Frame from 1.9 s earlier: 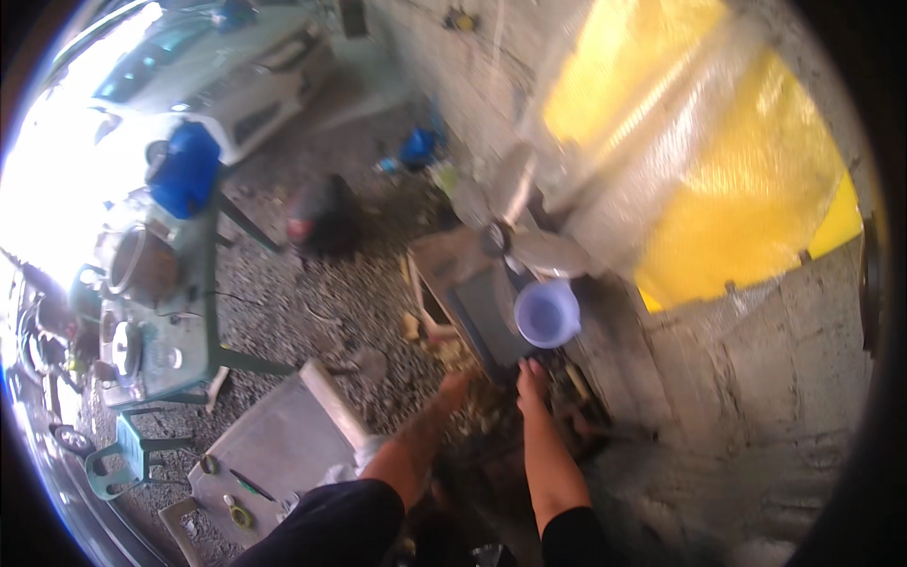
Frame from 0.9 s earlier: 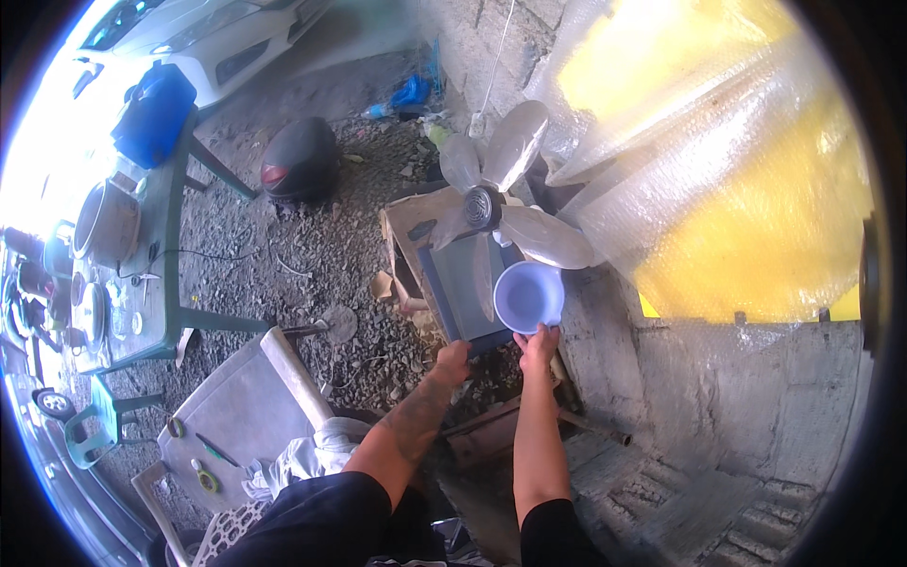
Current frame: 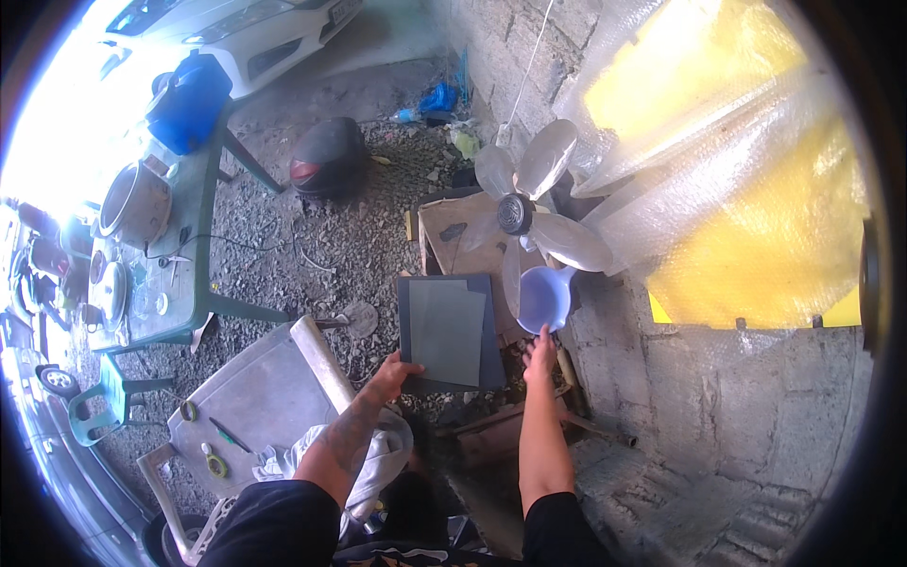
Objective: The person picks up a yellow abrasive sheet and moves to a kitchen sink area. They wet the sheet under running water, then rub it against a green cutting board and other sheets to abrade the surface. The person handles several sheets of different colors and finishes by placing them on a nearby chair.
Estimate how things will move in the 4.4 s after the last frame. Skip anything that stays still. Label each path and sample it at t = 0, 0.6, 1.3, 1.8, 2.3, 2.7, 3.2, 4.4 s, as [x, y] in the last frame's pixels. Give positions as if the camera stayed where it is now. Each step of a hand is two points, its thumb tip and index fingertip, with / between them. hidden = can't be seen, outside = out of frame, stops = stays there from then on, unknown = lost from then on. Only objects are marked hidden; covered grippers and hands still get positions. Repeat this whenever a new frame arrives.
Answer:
stack of abrasive sheets: [448, 333] [366, 444] hidden hidden hidden hidden hidden [188, 489]
left hand: [422, 366]/[425, 353] [381, 443]/[383, 414] outside outside outside outside outside unknown
right hand: [540, 325]/[538, 330] [433, 412]/[442, 394] [295, 545]/[271, 526] outside/[231, 558] [249, 558]/[227, 546] [314, 552]/[272, 543] [328, 544]/[282, 539] [269, 433]/[276, 415]

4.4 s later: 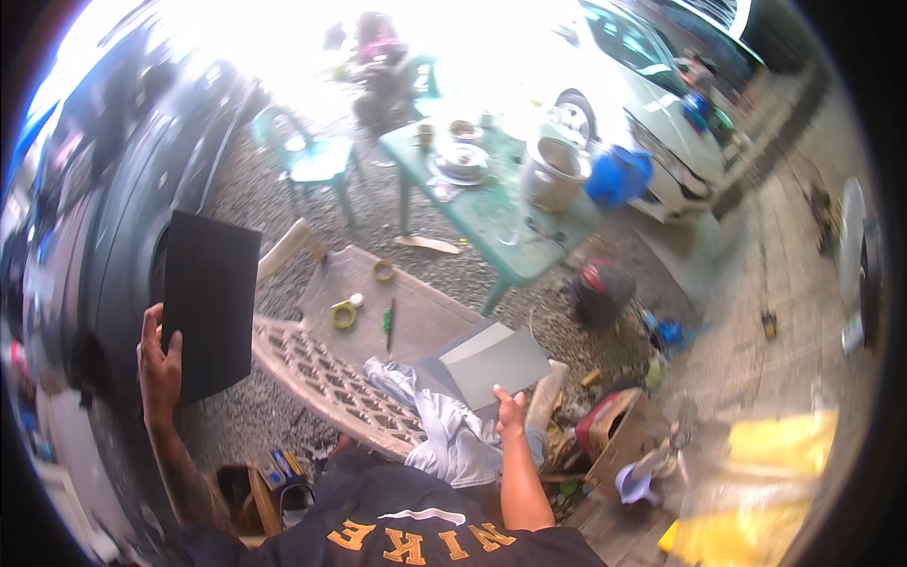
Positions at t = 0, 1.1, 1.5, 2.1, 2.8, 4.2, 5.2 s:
yellow-backed abrasive sheet: [208, 305] [120, 383] [94, 409] [73, 450] hidden hidden hidden
left hand: [171, 331]/[160, 302] [104, 424]/[108, 409] [95, 422]/[100, 427] [71, 442]/[69, 471] unknown
right hand: [493, 387]/[500, 383] [139, 354]/[143, 354] [102, 394]/[103, 397] [69, 440]/[72, 443] unknown

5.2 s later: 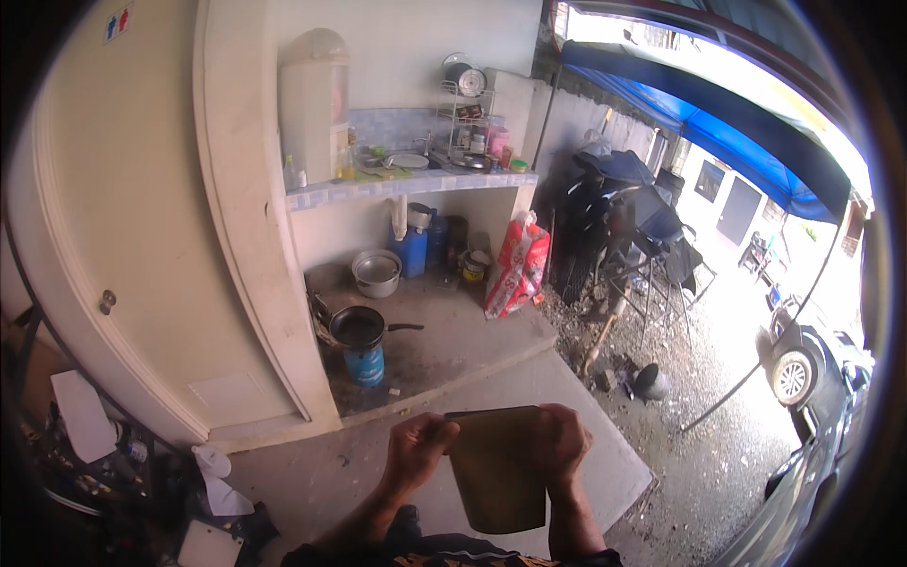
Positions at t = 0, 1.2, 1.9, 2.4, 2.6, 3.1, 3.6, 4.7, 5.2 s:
yellow-backed abrasive sheet: [497, 465] [497, 192] [469, 178] [483, 173] [483, 177] [483, 176] [481, 172] [479, 165] [471, 171]
left hand: [458, 429]/[453, 431] [489, 182]/[487, 184] [452, 172]/[446, 174] [475, 171]/[475, 166] [473, 171]/[474, 168] [474, 171]/[476, 167] [472, 167]/[475, 163] [481, 161]/[483, 155] [477, 165]/[479, 162]
right hand: [543, 416]/[545, 411] [515, 178]/[513, 180] [488, 181]/[487, 184] [499, 167]/[497, 167] [497, 172]/[495, 173] [497, 171]/[496, 172] [494, 168]/[493, 169] [493, 164]/[493, 164] [483, 167]/[481, 166]

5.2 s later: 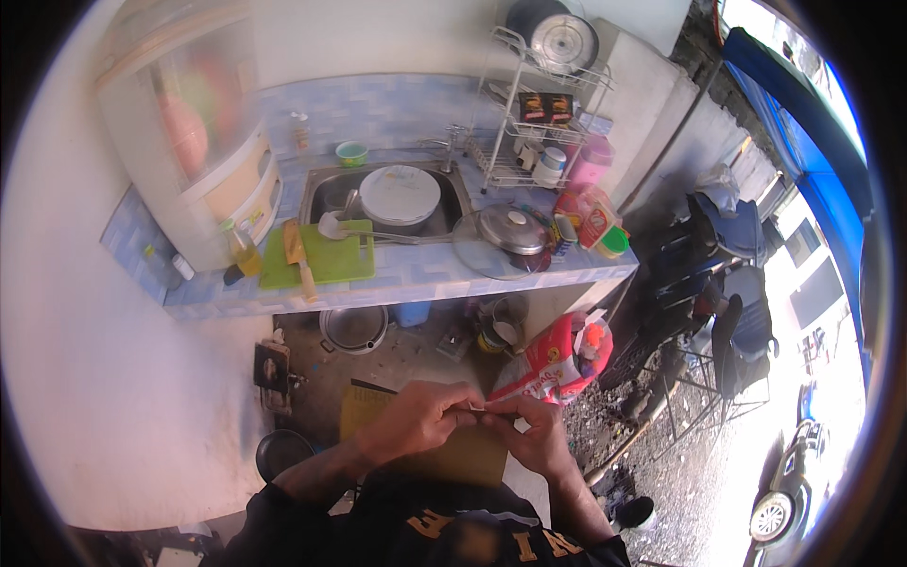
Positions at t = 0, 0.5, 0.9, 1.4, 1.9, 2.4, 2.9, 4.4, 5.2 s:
yellow-backed abrasive sheet: [439, 447] [352, 447] [355, 554] outside outside outside outside outside outside
left hand: [470, 419]/[479, 411] [382, 414]/[384, 402] [355, 494]/[344, 485] outside outside outside outside outside outside
right hand: [487, 420]/[488, 408] [406, 397]/[403, 392] [352, 471]/[348, 466] outside outside outside outside outside outside

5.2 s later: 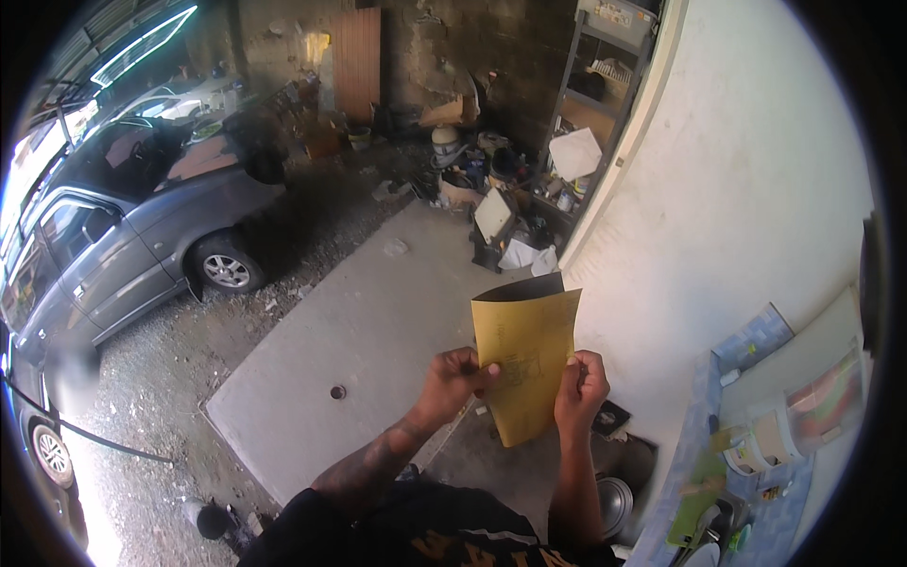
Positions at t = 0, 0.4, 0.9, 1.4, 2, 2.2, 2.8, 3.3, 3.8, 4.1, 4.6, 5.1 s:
yellow-backed abrasive sheet: [524, 359] [530, 374] [552, 394] [602, 413] [673, 417] [683, 420] [684, 438] [678, 448] [622, 392] [634, 379] [660, 398] [680, 419]
metal spatula: hidden hidden hidden hidden [696, 541] [696, 541] [696, 541] [696, 541] [696, 541] [696, 541] outside outside
left hand: [495, 368]/[492, 370] [502, 364]/[499, 370] [518, 368]/[512, 374] [579, 380]/[576, 391] [640, 410]/[636, 414] [650, 409]/[641, 416] [641, 429]/[629, 433] [617, 433]/[608, 433] [624, 336]/[627, 342] [645, 315]/[650, 319] [694, 337]/[696, 337] [724, 365]/[721, 365]
right hand: [573, 360]/[569, 362] [577, 378]/[574, 379] [595, 405]/[593, 403] [634, 434]/[631, 432] [684, 449]/[680, 450] [690, 454]/[687, 454] [680, 476]/[679, 477] [668, 483]/[663, 482] [638, 513]/[641, 516] [663, 566]/[676, 566] outside [679, 493]/[697, 491]

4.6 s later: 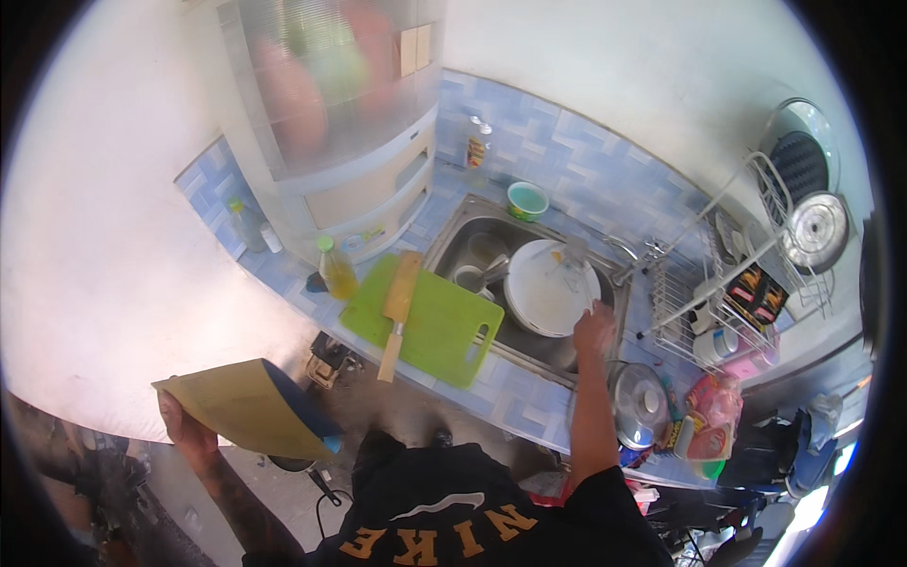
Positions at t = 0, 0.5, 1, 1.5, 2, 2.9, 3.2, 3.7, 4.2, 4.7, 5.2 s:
yellow-backed abrasive sheet: [252, 408] [280, 378] [406, 313] [419, 301] stops
yellow-bladed kitchen knife: [398, 312] [399, 294] [543, 294] [489, 270] [453, 235] [501, 227] [528, 246] [549, 273] [553, 259] [550, 251] [545, 251]
metal spatula: [584, 286] [583, 278] [583, 278] [583, 278] [580, 288] [563, 331] hidden hidden hidden hidden hidden
yellow and green sponge: hidden hidden hidden hidden hidden hidden hidden [633, 242] [597, 245] [568, 241] [556, 237]
left hand: [162, 400]/[168, 377] [200, 330]/[207, 321] [428, 273]/[436, 247] [494, 308]/[498, 321] [446, 266]/[452, 275] [487, 248]/[493, 271] [515, 279]/[517, 290] [537, 292]/[533, 309] [547, 271]/[541, 289] [547, 266]/[538, 281] [541, 264]/[531, 278]
right hand: [580, 309]/[591, 297] [403, 342]/[410, 304] [532, 349]/[547, 328] [505, 343]/[520, 313] [565, 291]/[574, 288] [562, 318]/[561, 300] [557, 311]/[560, 310] [637, 245]/[643, 243] [602, 252]/[606, 243] [566, 258]/[563, 255] [553, 250]/[550, 246]

